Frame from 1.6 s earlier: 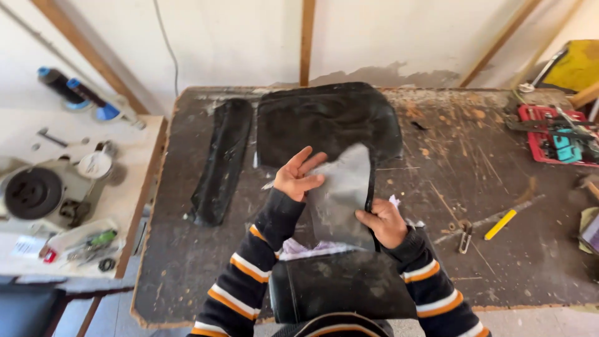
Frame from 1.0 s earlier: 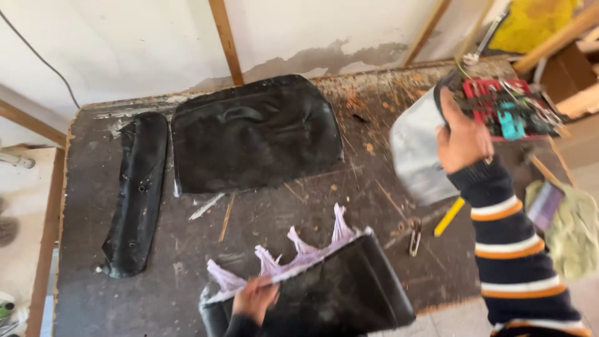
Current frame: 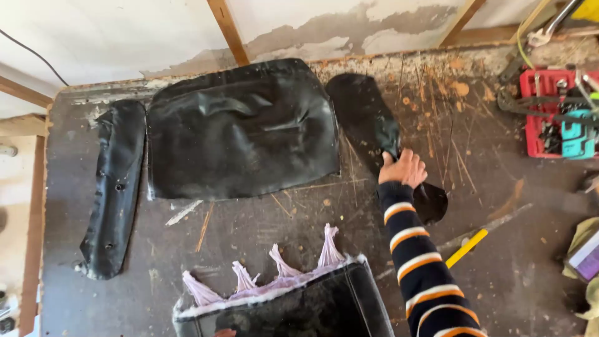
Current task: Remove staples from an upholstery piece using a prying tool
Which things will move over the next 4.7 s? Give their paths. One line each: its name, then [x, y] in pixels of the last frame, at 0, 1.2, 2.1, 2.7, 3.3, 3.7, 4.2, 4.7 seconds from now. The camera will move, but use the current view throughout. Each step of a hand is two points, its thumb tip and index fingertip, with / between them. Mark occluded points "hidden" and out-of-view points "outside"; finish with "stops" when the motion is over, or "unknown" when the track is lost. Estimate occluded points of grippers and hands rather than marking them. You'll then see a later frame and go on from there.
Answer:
narrow black leather strip with gray backing: [382, 140] [402, 179] stops
black upholstery panel with lilac fabric tabs: [285, 311] outside [254, 302] [260, 301] [270, 302] [274, 303] [273, 298] [273, 304]
left hand: [234, 324]/[231, 315] [142, 273]/[132, 278] [187, 333]/[183, 330] [192, 328]/[186, 323] outside [187, 335]/outside stops
right hand: [384, 154]/[404, 153] [382, 271]/[398, 276] [366, 317]/[379, 312] [364, 314]/[378, 313] [359, 312]/[368, 313] [360, 314]/[370, 313] [362, 317]/[372, 315] [364, 323]/[378, 331]

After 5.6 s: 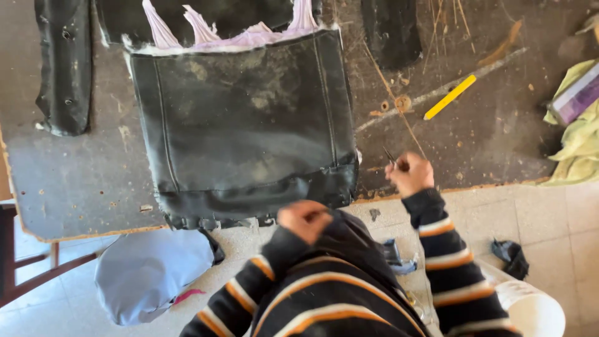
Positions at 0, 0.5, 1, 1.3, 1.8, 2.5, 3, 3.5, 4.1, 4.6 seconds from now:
black upholstery panel with lilac fabric tabs: [245, 126] [245, 126] [269, 154] [267, 157] [261, 154] [262, 153] [263, 158] [263, 162] [262, 166] [260, 171]
small metal snips used for prying: [393, 160] [359, 144] [360, 149] [362, 152] [361, 160] [367, 168] [363, 163] [363, 154] stops
left hand: [330, 220]/[325, 217] [375, 183]/[381, 185] [353, 177]/[360, 175] [354, 179]/[362, 177] [343, 184]/[356, 189] [348, 176]/[356, 180] [352, 175]/[357, 174] [356, 174]/[359, 177] [349, 180]/[351, 184] [349, 179]/[351, 180]
right hand: [391, 177]/[392, 172] [347, 160]/[359, 152] [355, 155]/[365, 154] [354, 168]/[363, 160] [354, 180]/[365, 174] [355, 172]/[358, 173] [362, 168]/[363, 162] [353, 169]/[360, 163] [350, 170]/[352, 169] [350, 170]/[353, 167]

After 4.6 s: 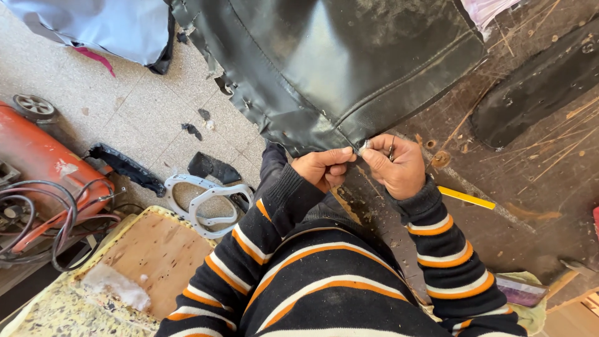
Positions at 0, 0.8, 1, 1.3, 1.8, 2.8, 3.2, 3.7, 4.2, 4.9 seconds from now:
small metal snips used for prying: [390, 152] [376, 155] [373, 154] [372, 154] [364, 153] [366, 164] [370, 162] [371, 160] [374, 160] [376, 163]
left hand: [351, 154]/[350, 157] [354, 151]/[359, 161] [354, 151]/[359, 161] [353, 154]/[356, 160] [354, 154]/[355, 161] [359, 160]/[356, 163] [360, 162]/[358, 167] [367, 155]/[371, 167] [369, 154]/[374, 165] [373, 157]/[373, 169]
right hand: [364, 150]/[367, 151] [370, 162]/[380, 151] [370, 161]/[381, 151] [366, 160]/[378, 149] [361, 160]/[376, 152] [385, 169]/[387, 165] [377, 168]/[389, 169] [385, 166]/[387, 158] [382, 164]/[389, 164] [399, 177]/[396, 167]

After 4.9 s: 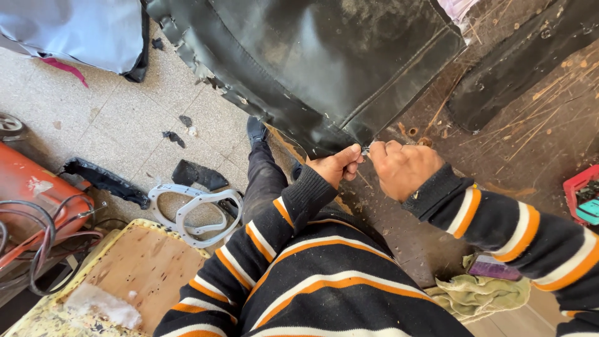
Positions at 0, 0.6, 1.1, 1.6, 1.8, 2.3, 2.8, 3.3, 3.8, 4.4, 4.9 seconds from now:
small metal snips used for prying: [366, 151] [394, 185] [373, 130] [377, 130] [377, 130] [386, 135] [370, 153] [407, 135] [355, 177] [373, 153] [362, 151]
left hand: [362, 145]/[364, 156] [337, 146]/[342, 161] [349, 151]/[348, 162] [352, 146]/[348, 164] [351, 146]/[347, 165] [347, 147]/[350, 143] [347, 151]/[350, 149] [347, 148]/[352, 153] [345, 142]/[359, 151] [351, 144]/[357, 148] [351, 141]/[359, 146]
right hand: [389, 162]/[385, 152] [409, 189]/[410, 187] [351, 137]/[362, 143] [360, 130]/[369, 138] [360, 129]/[371, 138] [366, 136]/[375, 138] [360, 157]/[372, 150] [395, 134]/[406, 133] [346, 184]/[357, 178] [364, 158]/[375, 153] [359, 155]/[370, 153]

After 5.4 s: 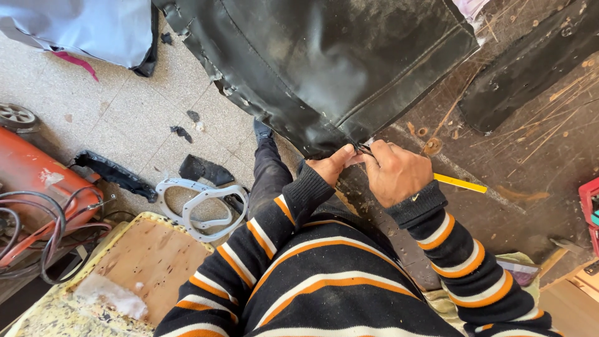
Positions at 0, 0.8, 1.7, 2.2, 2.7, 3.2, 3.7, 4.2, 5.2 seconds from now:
black upholstery panel with lilac fabric tabs: [314, 43] [315, 42] [314, 44] [314, 46] [315, 44] [311, 43] [317, 41] [333, 45] [325, 43]
small metal snips used for prying: [365, 150] [366, 150] [362, 150] [360, 152] [359, 148] [356, 152] [385, 140] [420, 122] [389, 144]
left hand: [359, 134]/[364, 140] [364, 133]/[366, 140] [365, 142]/[365, 149] [364, 140]/[365, 147] [367, 149]/[360, 153] [362, 152]/[358, 154] [355, 147]/[351, 168] [349, 154]/[345, 169] [355, 150]/[353, 158]
right hand: [365, 156]/[376, 155] [366, 156]/[376, 156] [361, 158]/[374, 154] [363, 160]/[372, 155] [362, 157]/[371, 151] [366, 160]/[370, 156] [364, 137]/[377, 147] [394, 120]/[402, 127] [368, 137]/[383, 152]

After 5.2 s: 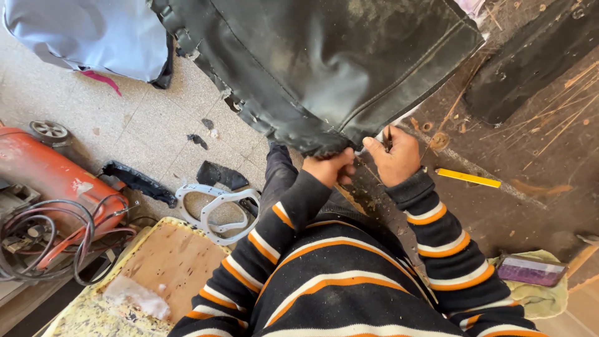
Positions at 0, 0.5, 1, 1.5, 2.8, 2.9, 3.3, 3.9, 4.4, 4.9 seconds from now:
small metal snips used for prying: [388, 140] [392, 157] [358, 154] [359, 152] [358, 152] [359, 150] [377, 157] [383, 134] [376, 144] [370, 147]
left hand: [354, 148]/[352, 156] [350, 148]/[360, 150] [362, 137]/[359, 159] [362, 151]/[349, 151] [361, 151]/[349, 142] [361, 152]/[351, 144] [354, 153]/[354, 154] [345, 153]/[350, 157] [358, 155]/[347, 160] [348, 147]/[344, 159]
right hand: [367, 135]/[383, 148] [368, 159]/[379, 150] [359, 165]/[367, 156] [360, 163]/[369, 154] [360, 163]/[368, 156] [361, 161]/[369, 155] [360, 152]/[367, 151] [367, 138]/[379, 142] [360, 147]/[371, 153] [360, 148]/[368, 153]

